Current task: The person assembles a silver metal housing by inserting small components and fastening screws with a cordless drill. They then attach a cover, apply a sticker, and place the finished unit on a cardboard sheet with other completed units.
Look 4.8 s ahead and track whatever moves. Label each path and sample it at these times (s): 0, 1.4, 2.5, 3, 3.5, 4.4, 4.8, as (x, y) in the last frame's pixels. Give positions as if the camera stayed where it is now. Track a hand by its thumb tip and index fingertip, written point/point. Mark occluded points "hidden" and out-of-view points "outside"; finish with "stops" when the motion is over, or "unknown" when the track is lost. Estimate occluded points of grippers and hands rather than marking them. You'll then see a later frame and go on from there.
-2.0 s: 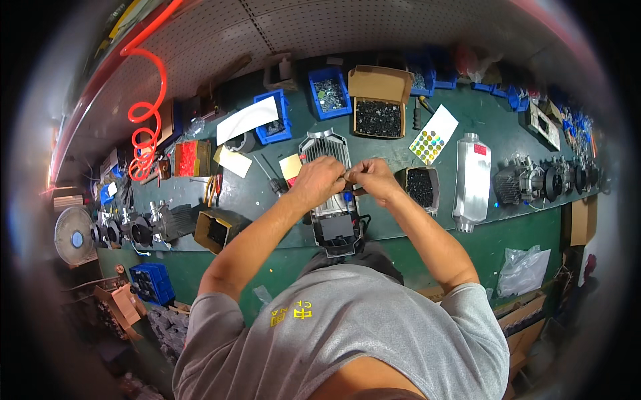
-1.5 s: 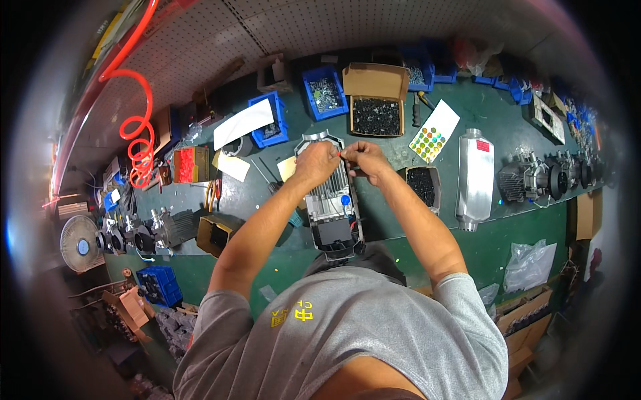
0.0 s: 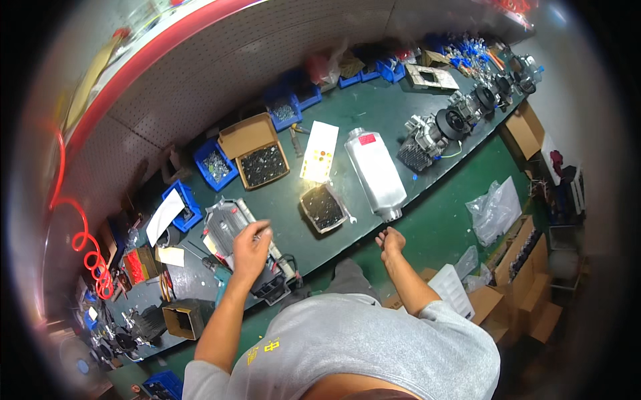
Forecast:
silver metal cover with red label: (376, 173) (242, 250) (246, 256) (243, 254) (244, 254) (239, 253) (239, 253)
left hand: (270, 231)/(269, 224) (204, 179)/(197, 173) (216, 191)/(212, 191) (216, 188)/(218, 190) (216, 187)/(220, 192) (207, 191)/(208, 187) (248, 302)/(245, 294)
right hand: (388, 227)/(386, 228) (290, 292)/(288, 294) (279, 297)/(281, 300) (277, 296)/(280, 302) (281, 294)/(281, 298) (282, 299)/(295, 286) (281, 303)/(293, 287)

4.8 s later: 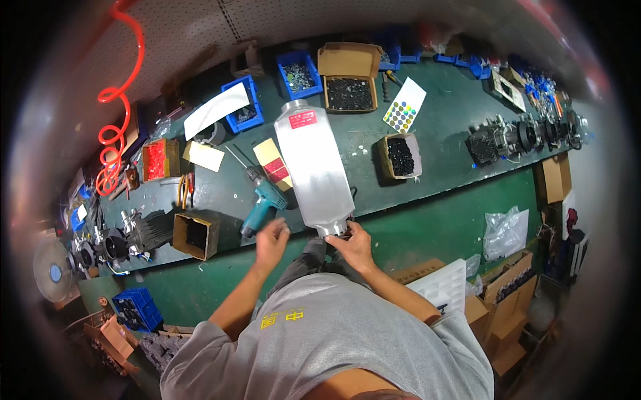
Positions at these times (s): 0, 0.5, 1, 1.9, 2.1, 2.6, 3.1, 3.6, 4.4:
teal cordless drill: (264, 199) (264, 199) (264, 196) (234, 277) (251, 304) (265, 316) (264, 314) (268, 297) (288, 245)
left hand: (287, 229)/(284, 219) (326, 243)/(329, 241) (267, 214)/(247, 194) (253, 283)/(244, 270) (269, 311)/(262, 301) (282, 323)/(274, 313) (277, 317)/(272, 314) (280, 302)/(272, 298) (284, 266)/(274, 249)
right hand: (331, 238)/(345, 225) (332, 237)/(342, 228) (371, 167)/(370, 160) (338, 233)/(335, 228) (334, 231)/(331, 227) (341, 237)/(337, 235) (308, 232)/(303, 235) (305, 234)/(301, 231) (329, 227)/(327, 228)

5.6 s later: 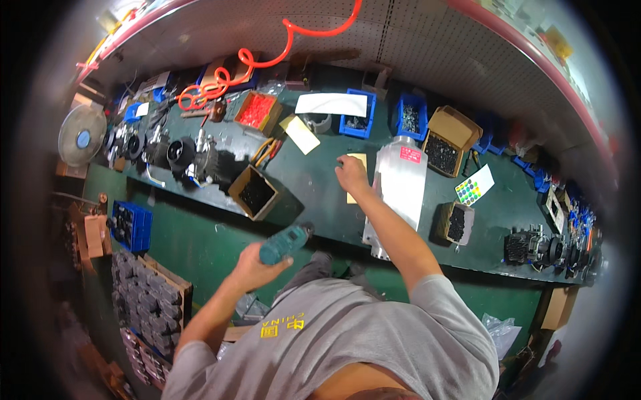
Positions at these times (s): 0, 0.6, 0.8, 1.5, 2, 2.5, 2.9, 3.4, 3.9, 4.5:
teal cordless drill: (284, 243) (254, 225) (256, 199) (343, 195) (384, 128) (429, 122) (427, 125) (426, 127) (440, 121) (353, 214)
left hand: (288, 264)/(282, 255) (263, 239)/(258, 236) (269, 216)/(267, 207) (356, 216)/(355, 204) (391, 155)/(382, 143) (422, 137)/(425, 128) (422, 138)/(425, 131) (420, 139)/(424, 132) (439, 142)/(436, 132) (367, 228)/(365, 222)
right hand: (339, 169)/(340, 162) (336, 155)/(336, 151) (346, 146)/(345, 143) (428, 175)/(425, 170) (423, 165)/(417, 159) (413, 157)/(405, 152) (379, 144)/(376, 146) (376, 144)/(373, 144) (382, 136)/(379, 141) (449, 227)/(451, 218)

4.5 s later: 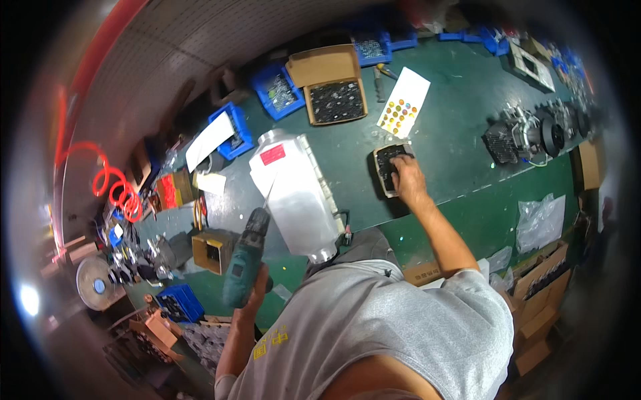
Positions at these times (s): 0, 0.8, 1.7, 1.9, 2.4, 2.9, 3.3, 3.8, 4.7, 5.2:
teal cordless drill: (244, 262) (238, 296) (225, 321) (216, 329) (203, 349) (181, 342) (167, 333) (153, 327) stops
small cardboard box of black screws: hidden hidden hidden (130, 273) (130, 273) (130, 273) (130, 273) (130, 273) (130, 273) (138, 263)
left hand: (265, 263)/(262, 259) (249, 298)/(242, 292) (233, 324)/(226, 320) (223, 331)/(217, 329) (205, 348)/(207, 348) (183, 340)/(186, 342) (168, 331)/(168, 331) (155, 328)/(153, 324) stops
right hand: (398, 174)/(395, 163) (401, 164)/(401, 156) (218, 267)/(218, 264) (204, 286)/(204, 283) (185, 317)/(185, 315) (157, 308)/(159, 307) (143, 289)/(144, 287) (135, 258)/(135, 256) (128, 266)/(127, 264) (141, 266)/(143, 261)

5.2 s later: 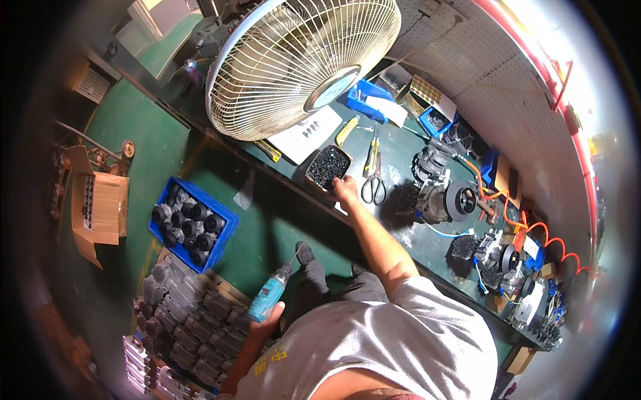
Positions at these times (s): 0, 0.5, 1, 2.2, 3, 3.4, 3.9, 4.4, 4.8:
teal cordless drill: (268, 296) (264, 290) (277, 271) (488, 330) (524, 313) (518, 320) (513, 319) (517, 311) (523, 321)
small cardboard box of black screws: (327, 168) (333, 180) (355, 245) (470, 348) (511, 276) (519, 278) stops
left hand: (282, 304)/(277, 298) (276, 301)/(275, 294) (285, 286)/(284, 282) (483, 339)/(486, 334) (522, 321)/(522, 317) (517, 327)/(516, 323) (511, 327)/(511, 320) (513, 321)/(513, 315) (519, 331)/(520, 325)
right hand: (334, 180)/(336, 177) (347, 193)/(343, 191) (367, 260)/(358, 254) (466, 360)/(467, 355) (511, 283)/(512, 278) (512, 280)/(512, 277) (513, 276)/(512, 274) (524, 300)/(523, 297) (522, 330)/(521, 328)

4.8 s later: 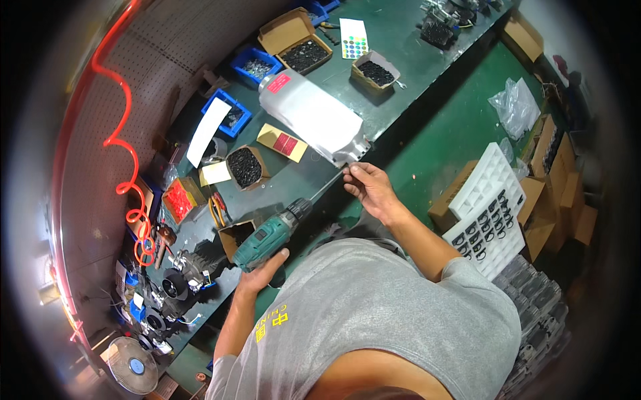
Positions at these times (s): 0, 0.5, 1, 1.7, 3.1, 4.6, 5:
teal cordless drill: (268, 239) (307, 205) (314, 146) (360, 108) (314, 171) (219, 219) (227, 201)
left hand: (286, 255)/(282, 238) (326, 223)/(319, 207) (326, 173)/(321, 156) (350, 122)/(345, 116) (336, 189)/(327, 176) (237, 216)/(235, 210) (248, 198)/(244, 192)
right hand: (354, 167)/(350, 167) (384, 147)/(381, 150) (376, 132)/(370, 131) (360, 143)/(356, 136) (349, 189)/(347, 192) (248, 120)/(248, 117) (262, 98)/(260, 98)

